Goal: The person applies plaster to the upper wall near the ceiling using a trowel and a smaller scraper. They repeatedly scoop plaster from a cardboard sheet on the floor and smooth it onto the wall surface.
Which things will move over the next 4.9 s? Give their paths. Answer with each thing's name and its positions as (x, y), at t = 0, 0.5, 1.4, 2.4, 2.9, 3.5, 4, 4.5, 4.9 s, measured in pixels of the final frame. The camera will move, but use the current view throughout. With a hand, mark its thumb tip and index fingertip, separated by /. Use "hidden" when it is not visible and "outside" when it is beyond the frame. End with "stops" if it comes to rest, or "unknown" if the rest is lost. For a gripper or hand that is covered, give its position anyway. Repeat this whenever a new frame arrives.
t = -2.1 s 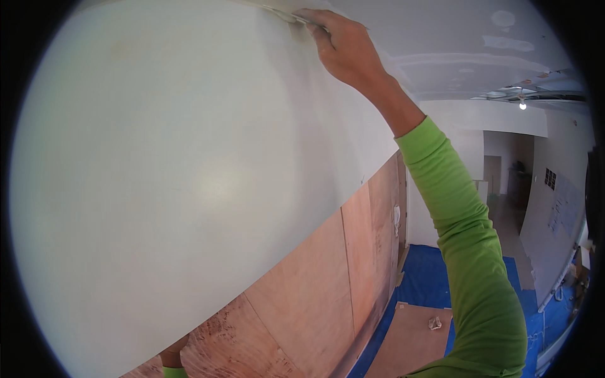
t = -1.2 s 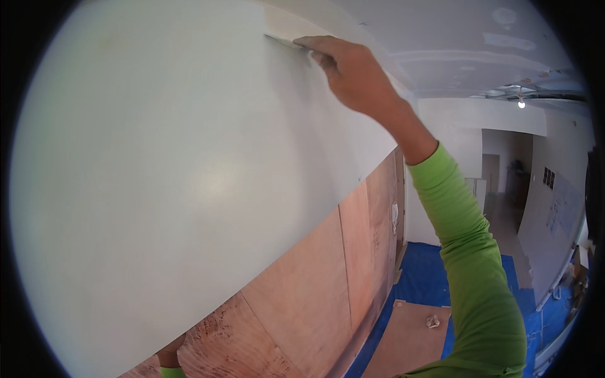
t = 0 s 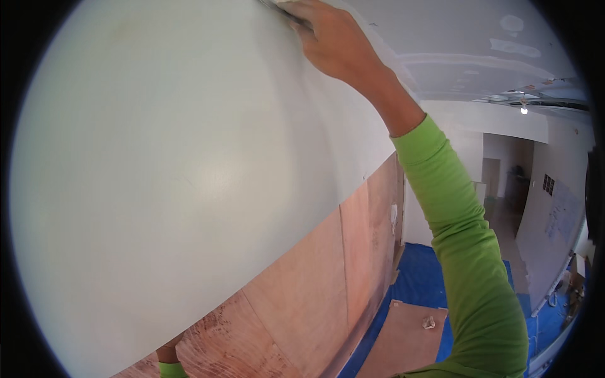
wide putty knife with handle: hidden hidden hidden (332, 356) (338, 365) outside outside outside (210, 347)
flat rectangular metal scraper: (285, 13) (288, 3) (282, 22) (354, 340) (365, 363) (346, 353) (325, 346) (320, 353) (408, 230)
left hand: (178, 312)/(172, 300) (177, 308)/(171, 299) (178, 310)/(171, 299) (319, 370)/(323, 371) (327, 377)/(326, 366) outside outside outside (228, 366)/(219, 364)
right hand: (303, 24)/(288, 8) (317, 13)/outside (308, 34)/(290, 18) (368, 343)/(351, 332) (374, 361)/(362, 356) (356, 361)/(344, 347) (344, 346)/(324, 350) (338, 349)/(320, 356) (413, 234)/(399, 218)

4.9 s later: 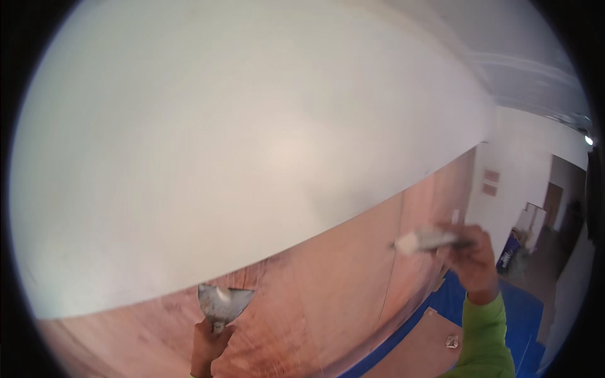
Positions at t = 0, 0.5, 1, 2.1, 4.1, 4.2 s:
wide putty knife with handle: (223, 304) (219, 284) (219, 287) stops
flat rectangular metal scraper: (430, 242) outside outside outside outside (282, 1)
left hand: (232, 326)/(226, 321) (219, 300)/(214, 294) (216, 303)/(209, 285) stops
right hand: (436, 248)/(423, 226) outside outside (364, 5)/outside (310, 6)/outside (310, 12)/outside

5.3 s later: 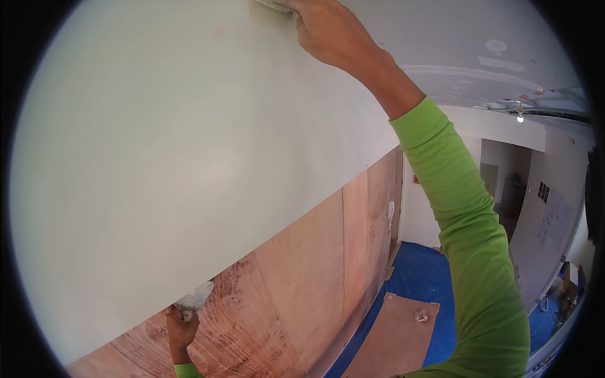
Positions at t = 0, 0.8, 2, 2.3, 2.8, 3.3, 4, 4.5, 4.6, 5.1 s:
wide putty knife with handle: (194, 301) (193, 300) (225, 328) (328, 358) (305, 357) outside outside outside outside outside
flat rectangular metal scraper: (274, 6) (318, 31) (388, 252) (349, 330) (334, 355) (307, 366) outside outside outside outside
left hand: (194, 318)/(191, 311) (194, 318)/(189, 310) (235, 347)/(231, 348) (299, 368)/(295, 368) (309, 370)/(305, 369) (315, 377)/outside outside outside outside outside
right hand: (306, 9)/outside (338, 40)/(318, 24) (389, 261)/(385, 245) (354, 335)/(346, 325) (341, 351)/(328, 346) (306, 360)/(295, 367) (218, 303)/(207, 278) (202, 293)/(195, 270) stops

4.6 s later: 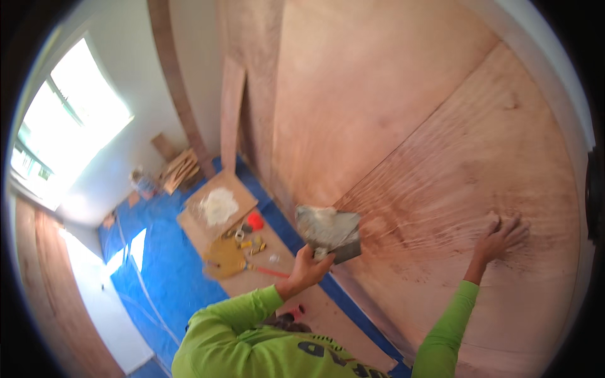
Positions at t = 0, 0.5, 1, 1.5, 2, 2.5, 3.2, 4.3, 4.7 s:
wide putty knife with handle: (326, 230) (287, 188) (248, 188) (248, 184) (265, 169) (334, 157) (355, 189) (382, 246) (391, 262)
flat rectangular metal scraper: (347, 249) (315, 204) (285, 196) (286, 196) (292, 194) (337, 176) (362, 223) (409, 304) (402, 296)
left hand: (334, 253)/(331, 244) (302, 214)/(299, 208) (272, 210)/(268, 207) (270, 211)/(267, 208) (278, 200)/(273, 182) (306, 187)/(300, 182) (342, 217)/(337, 201) (368, 271)/(370, 265) (371, 272)/(396, 263)
right hand: (499, 216)/(521, 212) (496, 212)/(519, 207) (495, 212)/(519, 204) (496, 211)/(519, 203) (486, 210)/(509, 212) (482, 213)/(505, 214) (466, 217)/(491, 213) (411, 313)/(414, 305) (412, 311)/(408, 298)

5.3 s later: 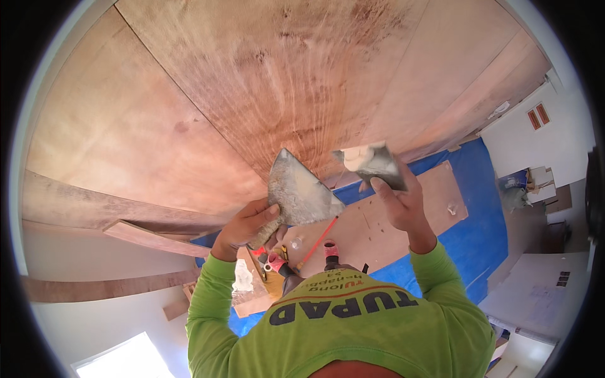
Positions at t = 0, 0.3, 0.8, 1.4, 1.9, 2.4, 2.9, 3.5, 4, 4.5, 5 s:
wide putty knife with handle: (296, 196) (318, 200) (310, 178) (335, 188) (326, 169) (330, 196) (334, 196) (309, 162) (351, 192) (331, 197) (329, 198)
flat rectangular metal scraper: (371, 165) (355, 192) (375, 173) (390, 181) (389, 182) (409, 167) (408, 177) (414, 187) hidden hidden hidden
left hand: (277, 207)/(289, 212) (299, 210)/(314, 217) (298, 192)/(303, 207) (313, 199)/(325, 210) (319, 195)/(319, 180) (314, 212)/(322, 215) (317, 210)/(323, 219) (287, 187)/(298, 188) (322, 209)/(322, 197) (322, 212)/(321, 199) (321, 214)/(321, 202)
right hand: (376, 182)/(372, 151) (370, 194)/(341, 179) (404, 192)/(377, 185) (398, 190)/(377, 169) (408, 183)/(393, 171) (409, 188)/(409, 160) (425, 193)/(403, 183) (437, 195)/(415, 179) unknown

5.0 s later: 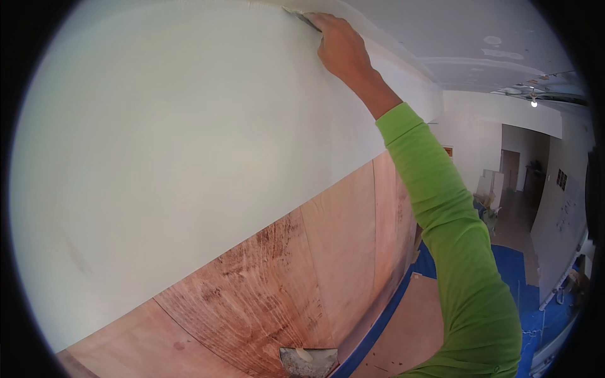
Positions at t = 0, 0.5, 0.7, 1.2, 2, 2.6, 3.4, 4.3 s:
flat rectangular metal scraper: (303, 19) (310, 40) (321, 25) (293, 14) (295, 23) (312, 16) (312, 24) (280, 14)
left hand: (309, 375)/(305, 368) (310, 376)/(306, 369) (311, 377)/(307, 370) outside/(309, 373) outside/(306, 376) outside (308, 377)/(310, 372) outside/(298, 377)
right hand: (329, 34)/(310, 14) (335, 52)/(313, 32) (345, 40)/(324, 23) (323, 25)/(307, 9) (317, 35)/(300, 18) (335, 25)/(317, 10) (333, 32)/(316, 20) (303, 19)/(288, 4)

